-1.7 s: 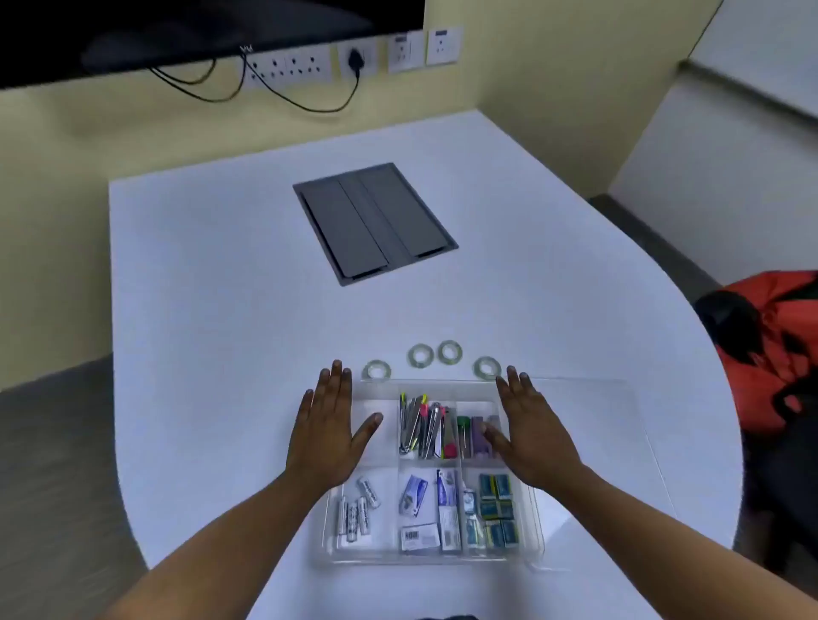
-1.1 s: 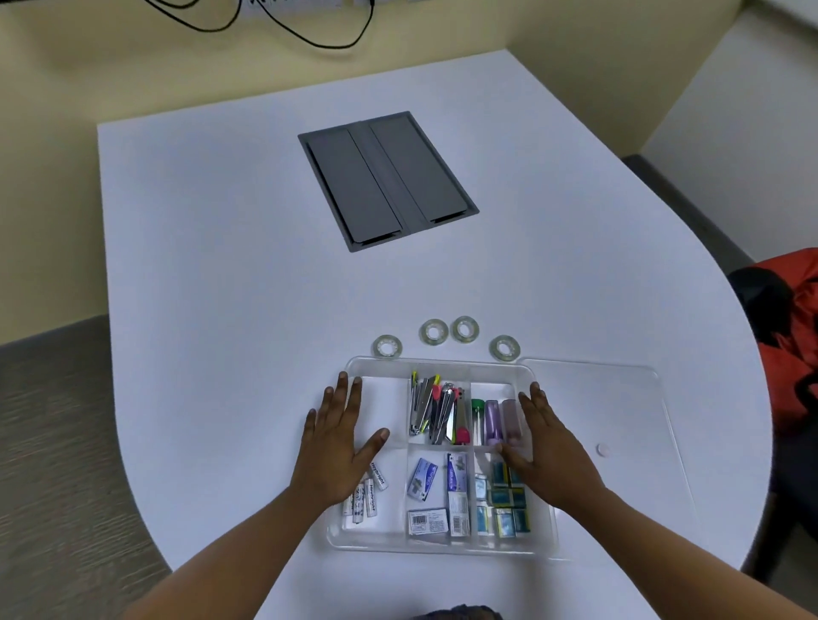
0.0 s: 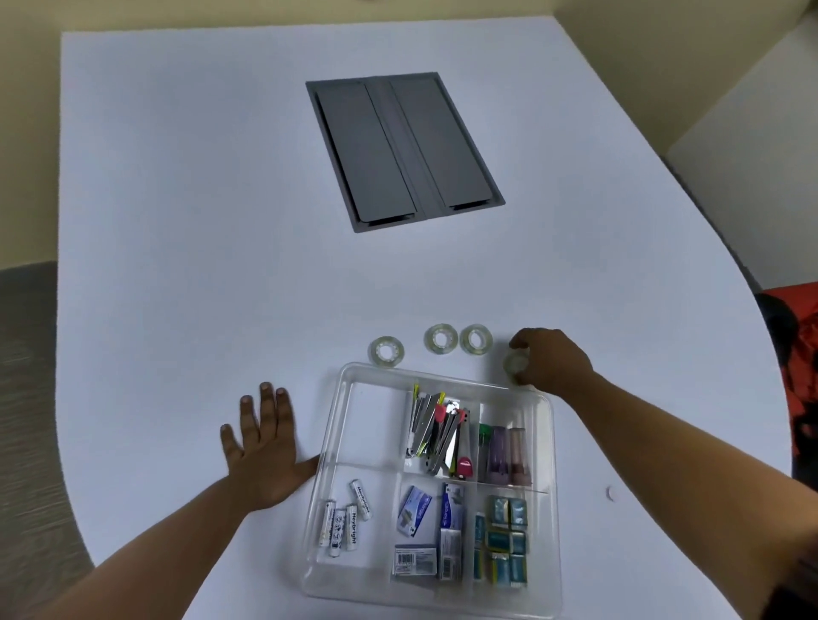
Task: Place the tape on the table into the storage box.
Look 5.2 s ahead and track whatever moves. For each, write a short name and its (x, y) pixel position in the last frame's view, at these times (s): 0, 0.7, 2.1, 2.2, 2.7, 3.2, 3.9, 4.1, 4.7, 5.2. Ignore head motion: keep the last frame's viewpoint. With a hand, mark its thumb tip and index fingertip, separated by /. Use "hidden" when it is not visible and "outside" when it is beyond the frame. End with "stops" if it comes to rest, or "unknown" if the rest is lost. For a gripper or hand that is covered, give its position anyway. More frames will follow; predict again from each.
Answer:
clear tape roll: (518, 364) (412, 387) (378, 449) stops
clear tape roll: (476, 339) (476, 339) (475, 339) (478, 338) (477, 333) (389, 408) (357, 444) stops
left hand: (328, 452)/(270, 393) (329, 482)/(278, 391) (330, 478)/(274, 393) (331, 477)/(275, 391) (329, 479)/(276, 391) (330, 480)/(277, 391) (330, 478)/(277, 391) (326, 477)/(275, 391) (362, 358)/(338, 329) (400, 353)/(388, 333)
right hand: (517, 383)/(512, 347) (395, 410)/(402, 367) (462, 350)/(469, 328) (471, 355)/(478, 320) (466, 346)/(479, 319) (372, 438)/(384, 411) (379, 439)/(378, 421) (425, 424)/(424, 398) (458, 420)/(488, 368) (461, 423)/(489, 367)

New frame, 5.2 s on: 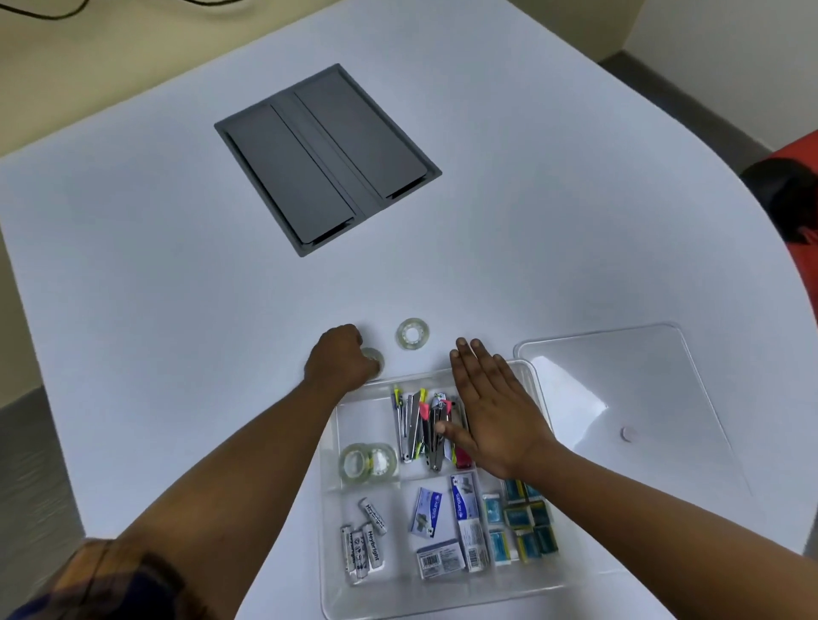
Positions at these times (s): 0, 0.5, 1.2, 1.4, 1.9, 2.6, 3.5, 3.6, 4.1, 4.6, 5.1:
clear tape roll: (369, 362) (346, 333) (364, 422) (370, 423) (360, 412) stops
clear tape roll: (412, 334) (412, 334) (412, 334) (412, 334) (412, 334) (412, 330) (370, 422) (369, 423) (371, 416) (371, 421) (371, 427)
left hand: (374, 362)/(359, 345) (360, 349)/(339, 324) (369, 438)/(364, 425) (371, 431)/(360, 416) (331, 428)/(326, 408) (323, 463)/(274, 424) (327, 464)/(278, 423) (326, 463)/(278, 423) (333, 533)/(298, 481) stops
right hand: (440, 417)/(457, 351) (439, 416)/(457, 351) (439, 418)/(455, 352) (439, 417)/(456, 351) (421, 379)/(433, 354) (413, 345)/(411, 314) (373, 441)/(363, 430) (366, 450)/(360, 434) (352, 457)/(362, 438) (380, 444)/(379, 431) (382, 451)/(370, 438)

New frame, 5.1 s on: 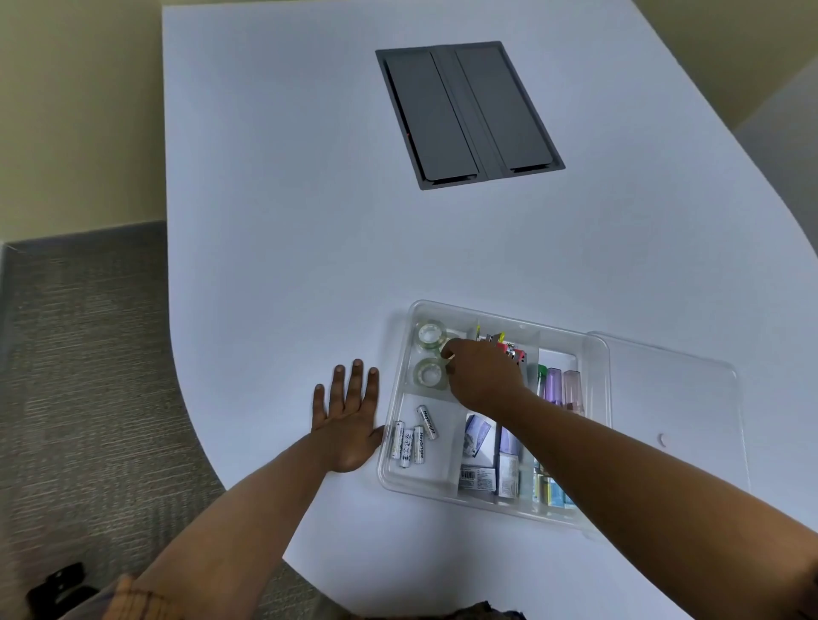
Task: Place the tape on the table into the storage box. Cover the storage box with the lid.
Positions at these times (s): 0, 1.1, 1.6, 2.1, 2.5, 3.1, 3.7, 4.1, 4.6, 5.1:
clear tape roll: (449, 348) hidden (443, 347) (430, 336) stops
clear plastic lid: (666, 432) (666, 432) (666, 432) (666, 432) (666, 432) (666, 432) (666, 432) (666, 432) (666, 432) (764, 371)
left hand: (382, 426)/(370, 371) (383, 426)/(372, 371) (381, 427)/(370, 369) (383, 426)/(372, 370) (382, 426)/(371, 371) (382, 427)/(371, 370) (384, 421)/(358, 367) (432, 406)/(426, 360) (579, 486)/(594, 432) (596, 461)/(609, 397)
right hand: (455, 368)/(445, 356) (464, 353)/(445, 347) (441, 369)/(449, 344) (450, 346)/(440, 330) (445, 342)/(456, 326) (450, 360)/(447, 335) (583, 394)/(580, 382) (649, 506)/(662, 464) (592, 522)/(634, 472) outside

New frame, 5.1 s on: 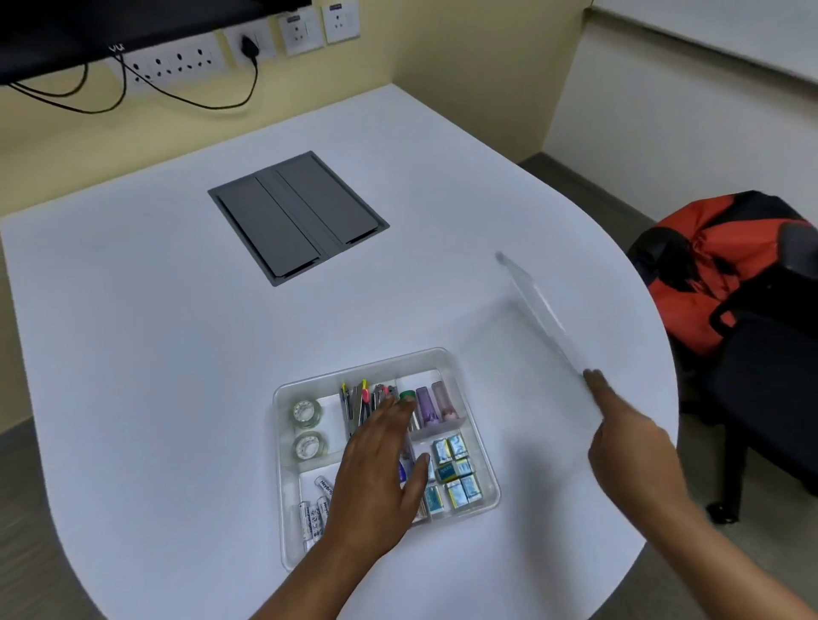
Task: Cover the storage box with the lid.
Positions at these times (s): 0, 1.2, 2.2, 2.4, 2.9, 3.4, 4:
clear plastic lid: (550, 326) (370, 331) (385, 456) (384, 456) (385, 445) (386, 419) (389, 424)
clear compartment storage box with stationery: (381, 451) (381, 451) (381, 451) (381, 451) (382, 451) (383, 424) (385, 426)
left hand: (423, 455)/(410, 399) (233, 400)/(224, 399) (308, 479)/(269, 446) (326, 533)/(270, 446) (313, 564)/(278, 443) (312, 512)/(287, 407) (306, 461)/(291, 354)
right hand: (614, 431)/(589, 368) (491, 390)/(494, 348) (466, 483)/(481, 443) (459, 519)/(462, 432) (475, 507)/(459, 421) (471, 474)/(455, 390) (458, 417)/(439, 327)

